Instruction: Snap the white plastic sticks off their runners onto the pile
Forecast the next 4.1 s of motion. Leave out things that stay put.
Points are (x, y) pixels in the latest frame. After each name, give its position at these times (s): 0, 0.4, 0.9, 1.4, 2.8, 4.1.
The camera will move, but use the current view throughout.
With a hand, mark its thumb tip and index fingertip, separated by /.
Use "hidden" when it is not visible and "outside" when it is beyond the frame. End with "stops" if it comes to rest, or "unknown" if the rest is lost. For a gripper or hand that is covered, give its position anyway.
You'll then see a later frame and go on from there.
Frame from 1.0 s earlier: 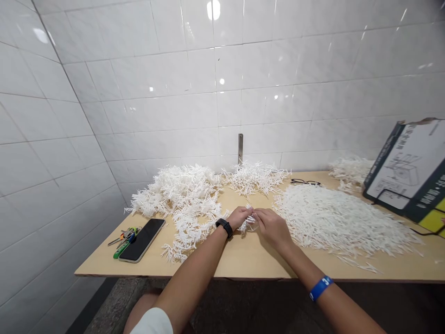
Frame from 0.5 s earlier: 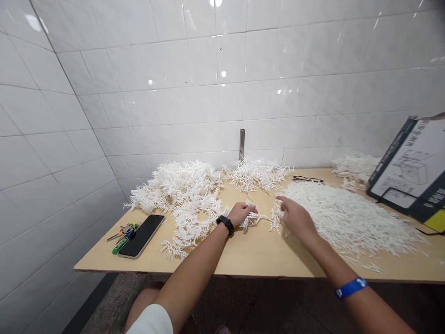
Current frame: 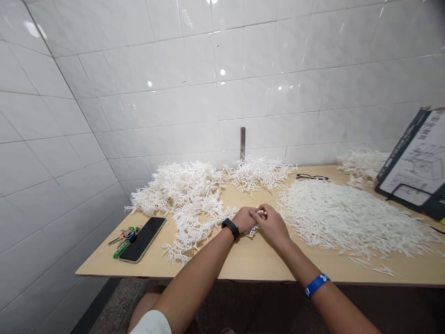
white plastic runner with sticks: (255, 223) (256, 219) (255, 218) (251, 212) (250, 210) (255, 218)
left hand: (261, 217)/(264, 219) (263, 212)/(260, 219) (261, 208)/(257, 216) (250, 197)/(248, 206) (253, 200)/(249, 208) (261, 212)/(255, 218)
right hand: (255, 211)/(257, 211) (264, 209)/(261, 214) (257, 215)/(260, 223) (260, 215)/(266, 223) (285, 200)/(285, 199) (268, 204)/(265, 208)

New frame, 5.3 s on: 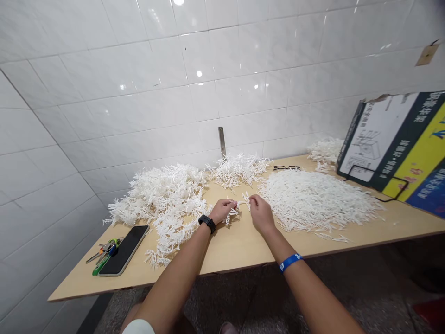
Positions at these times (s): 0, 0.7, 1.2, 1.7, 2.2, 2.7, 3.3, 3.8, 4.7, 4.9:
left hand: (237, 202)/(236, 210) (228, 193)/(229, 201) (235, 197)/(238, 205) (229, 197)/(232, 204) (229, 197)/(231, 205) (226, 196)/(229, 203) (223, 194)/(226, 201) (220, 192)/(223, 199) (228, 194)/(230, 203) (232, 197)/(233, 206)
right hand: (255, 201)/(250, 198) (243, 206)/(243, 213) (240, 206)/(238, 208) (234, 216)/(240, 224) (236, 211)/(244, 220) (234, 212)/(242, 220) (230, 225)/(235, 231) (233, 214)/(235, 219) (231, 214)/(239, 223) (231, 215)/(235, 213)

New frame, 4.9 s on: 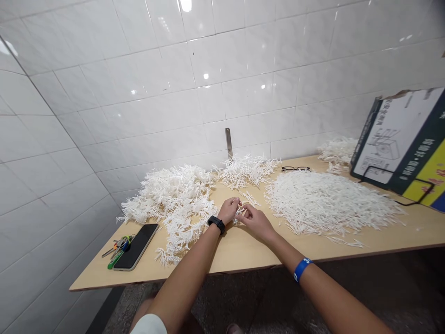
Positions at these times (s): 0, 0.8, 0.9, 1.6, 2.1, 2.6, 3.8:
white plastic runner with sticks: (240, 212) (234, 209) (235, 209) (238, 215) (238, 213) (232, 207) (233, 207)
left hand: (239, 198)/(240, 207) (230, 194)/(234, 203) (231, 193)/(235, 203) (238, 197)/(241, 207) (235, 197)/(238, 205) (226, 192)/(230, 200) (227, 193)/(230, 201)
right hand: (238, 215)/(242, 214) (262, 202)/(258, 201) (267, 200)/(262, 198) (240, 221)/(244, 228) (242, 220)/(250, 226) (273, 197)/(267, 196) (264, 200)/(259, 199)

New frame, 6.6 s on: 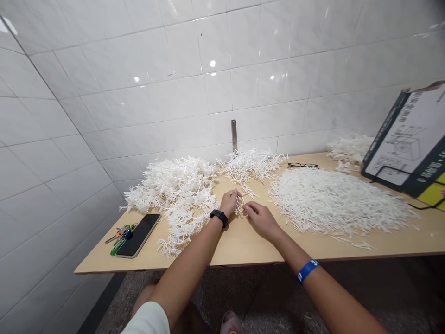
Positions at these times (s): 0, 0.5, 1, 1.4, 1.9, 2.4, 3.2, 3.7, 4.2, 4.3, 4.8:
white plastic runner with sticks: (240, 205) (242, 206) (243, 205) (240, 204) (243, 206) (241, 199) (243, 199) (249, 200) (243, 197) (245, 198) (250, 203)
left hand: (237, 188)/(240, 197) (238, 191)/(242, 199) (242, 188)/(248, 197) (235, 185)/(247, 192) (241, 187)/(256, 190) (234, 184)/(242, 182) (236, 186)/(241, 190) (247, 198)/(247, 199) (244, 194)/(241, 196) (244, 195)/(240, 195) (250, 203)/(244, 203)
right hand: (246, 207)/(244, 210) (245, 217)/(252, 222) (264, 202)/(260, 195) (246, 211)/(242, 206) (246, 209)/(245, 214) (262, 200)/(263, 210) (271, 200)/(271, 209) (263, 199)/(258, 202) (261, 206)/(259, 201) (263, 206)/(264, 196) (245, 211)/(246, 206)

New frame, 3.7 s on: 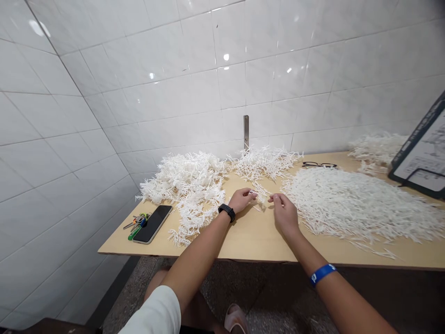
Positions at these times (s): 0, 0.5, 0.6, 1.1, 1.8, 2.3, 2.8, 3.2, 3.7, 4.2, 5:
left hand: (258, 195)/(257, 196) (254, 191)/(252, 193) (255, 192)/(251, 192) (260, 200)/(254, 200) (268, 202)/(273, 202) (264, 193)/(261, 205) (250, 183)/(256, 192) (261, 192)/(264, 201) (258, 189)/(257, 200) (258, 187)/(263, 196) (262, 193)/(259, 203)
right hand: (274, 198)/(269, 200) (272, 205)/(270, 199) (274, 204)/(275, 194) (255, 208)/(256, 203) (262, 200)/(263, 213) (259, 204)/(263, 217) (283, 202)/(279, 198) (263, 198)/(261, 205) (260, 202)/(264, 211) (285, 199)/(283, 195) (261, 201)/(267, 211)

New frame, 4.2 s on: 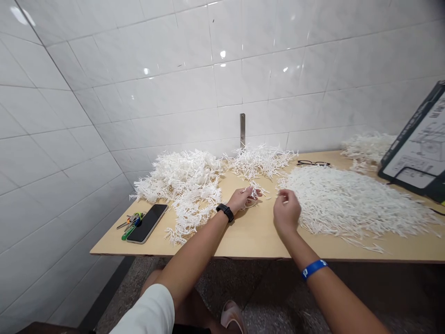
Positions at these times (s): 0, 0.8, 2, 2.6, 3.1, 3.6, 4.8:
right hand: (280, 197)/(278, 193) (257, 199)/(262, 209) (273, 194)/(271, 199) (259, 196)/(258, 203) (256, 201)/(261, 210) (255, 201)/(254, 207) (280, 192)/(277, 189)

